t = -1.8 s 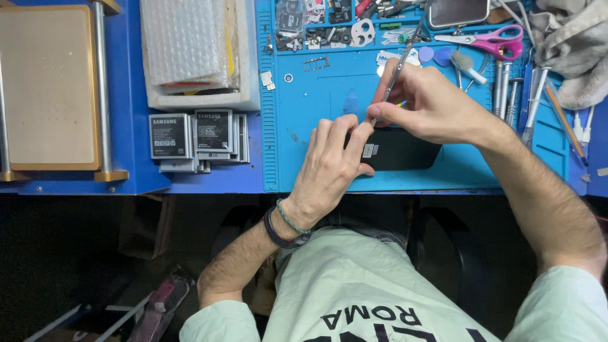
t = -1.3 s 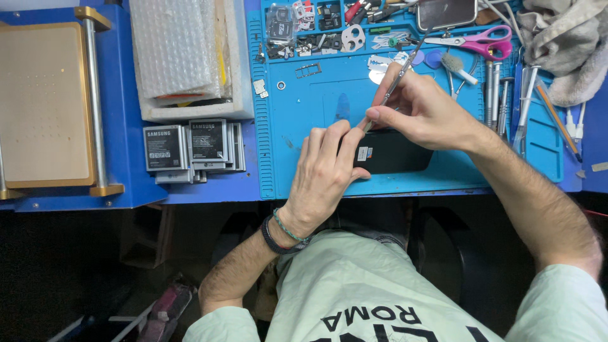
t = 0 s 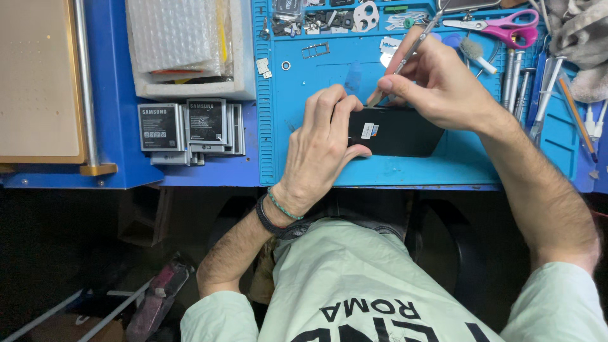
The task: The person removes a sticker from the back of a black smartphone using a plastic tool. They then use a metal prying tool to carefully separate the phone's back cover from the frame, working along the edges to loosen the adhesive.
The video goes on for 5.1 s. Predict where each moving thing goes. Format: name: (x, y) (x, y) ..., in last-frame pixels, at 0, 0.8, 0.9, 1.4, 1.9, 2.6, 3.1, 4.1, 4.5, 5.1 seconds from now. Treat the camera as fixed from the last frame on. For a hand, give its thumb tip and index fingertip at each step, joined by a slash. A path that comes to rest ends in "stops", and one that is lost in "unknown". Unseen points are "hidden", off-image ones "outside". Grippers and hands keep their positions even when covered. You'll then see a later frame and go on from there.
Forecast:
metal prying tool: (410, 53) (410, 58) (411, 56) (418, 53) (424, 47) (444, 48) (443, 46) (439, 54) (443, 35) (445, 40)
left hand: (370, 158)/(355, 108) (375, 157)/(354, 110) (375, 157)/(354, 110) (376, 158)/(354, 111) (377, 159)/(355, 109) (375, 153)/(368, 103) stops
right hand: (380, 81)/(393, 71) (374, 91)/(385, 84) (373, 91)/(385, 82) (378, 83)/(393, 77) (383, 78)/(398, 71) (398, 82)/(411, 76) (391, 85)/(409, 73) (395, 79)/(419, 70) (396, 75)/(412, 65) (392, 82)/(406, 74)

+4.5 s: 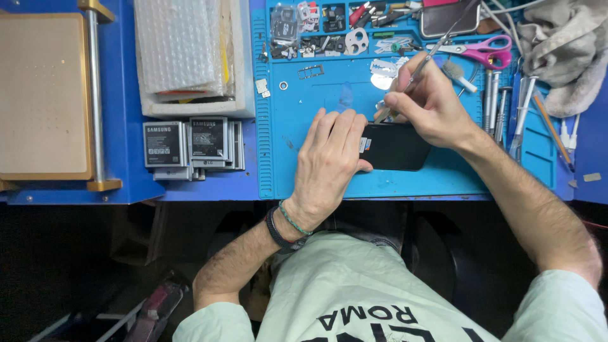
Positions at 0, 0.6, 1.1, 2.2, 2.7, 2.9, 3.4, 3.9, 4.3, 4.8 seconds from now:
metal prying tool: (427, 60) (429, 64) (435, 62) (427, 65) (455, 60) (466, 63) (429, 73) (421, 70) (419, 73) (415, 72)
left hand: (370, 175)/(363, 119) (367, 169)/(363, 119) (368, 168)/(364, 120) stops
right hand: (386, 95)/(400, 86) (383, 101)/(396, 94) (389, 96)/(403, 93) (389, 93)/(408, 88) (430, 63)/(443, 66) (447, 57)/(454, 53) (401, 84)/(415, 80) (392, 88)/(401, 83) (406, 79)/(407, 85) (389, 93)/(396, 76)

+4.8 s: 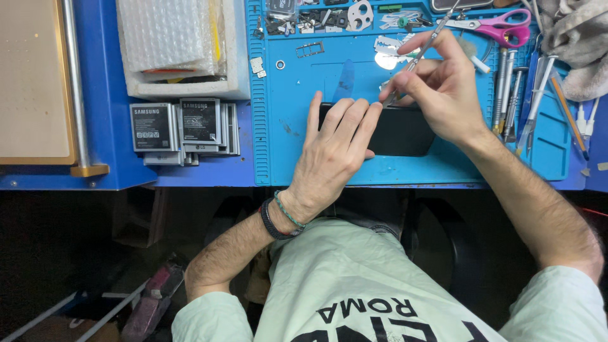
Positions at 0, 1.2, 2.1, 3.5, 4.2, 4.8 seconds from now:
metal prying tool: (424, 49) (437, 42) (464, 41) (436, 42) (439, 48) (485, 31)
left hand: (367, 151)/(375, 104) (362, 113)/(376, 105) (366, 108)/(375, 107) (364, 113)/(374, 108) (359, 143)/(377, 107) (358, 135)/(377, 107)
right hand: (394, 73)/(402, 54) (410, 62)/(410, 67) (452, 43)/(446, 54) (411, 65)/(410, 70) (419, 59)/(420, 65) (480, 32)/(468, 38)

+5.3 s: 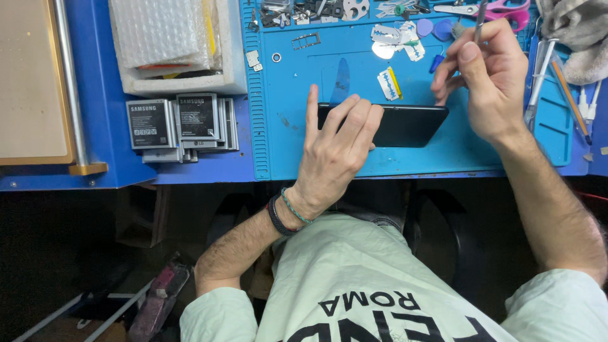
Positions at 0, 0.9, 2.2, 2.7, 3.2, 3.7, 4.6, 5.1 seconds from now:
black smartphone: (379, 125) (378, 125) (368, 119) stops
metal prying tool: (478, 28) (451, 38) (443, 30) (422, 40) (428, 43) (424, 45) (381, 86) (378, 93)
left hand: (366, 116)/(377, 108) (376, 155)/(385, 97) (373, 137)/(372, 95) (377, 141)/(371, 99) (375, 137)/(371, 99) (375, 133)/(371, 97) (377, 140)/(368, 117) (378, 140)/(366, 111)
right hand: (463, 48)/(459, 50) (440, 48)/(434, 53) (424, 38)/(438, 27) (397, 56)/(410, 49) (405, 56)/(420, 48) (402, 61)/(412, 52) (374, 103)/(384, 94) (376, 89)/(389, 80)

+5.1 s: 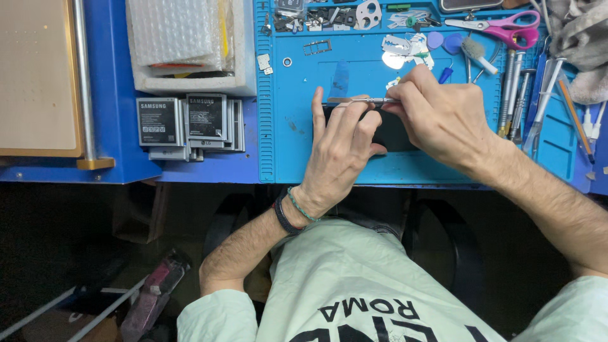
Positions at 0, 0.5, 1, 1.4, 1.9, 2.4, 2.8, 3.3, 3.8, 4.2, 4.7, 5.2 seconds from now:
black smartphone: (374, 127) (377, 125) (377, 125) (377, 126) (377, 129) (376, 128) (376, 126) (365, 122) stops
metal prying tool: (388, 101) (417, 59) (457, 72) (444, 78) (456, 54) (440, 55) (454, 38) (460, 41) (446, 38) (432, 38) (479, 29) (460, 53)
left hand: (385, 147)/(375, 118) (387, 149)/(375, 129) (384, 147)/(387, 100) (377, 141)/(390, 101) (374, 139)/(389, 105) (376, 143)/(388, 104) (384, 149)/(398, 95) (378, 156)/(388, 97) (381, 157)/(386, 97) (373, 146)/(386, 98) (371, 142)/(385, 100) (371, 139)/(398, 104)
right hand: (386, 96)/(399, 89) (413, 68)/(415, 73) (451, 88)/(468, 80) (431, 87)/(428, 83) (432, 65)/(448, 51) (417, 71)/(429, 68) (448, 42)/(428, 65) (447, 48)/(423, 69) (432, 49)/(414, 54) (428, 43)/(416, 66) (479, 31)/(456, 53) (451, 56)/(446, 56)

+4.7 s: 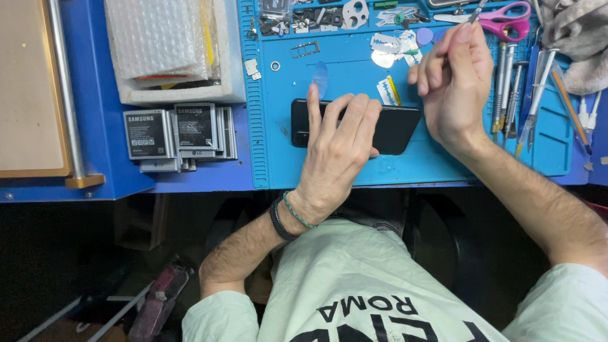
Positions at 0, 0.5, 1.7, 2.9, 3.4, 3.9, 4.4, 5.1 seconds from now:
metal prying tool: (465, 27) (448, 53) (431, 29) (451, 31) (471, 53) (452, 38) (522, 39) (449, 137)
left hand: (363, 144)/(374, 103) (363, 142)/(387, 107) (372, 119)/(384, 104) (391, 156)/(400, 97) (401, 157)/(401, 107) (386, 153)/(409, 107) (363, 145)/(411, 114) (393, 124)/(409, 110)
right hand: (465, 29)/(443, 51) (438, 55)/(433, 55) (428, 36)/(413, 63) (448, 33)/(429, 59) (466, 48)/(454, 58) (448, 44)/(432, 59) (515, 53)/(493, 63) (367, 86)/(360, 38)

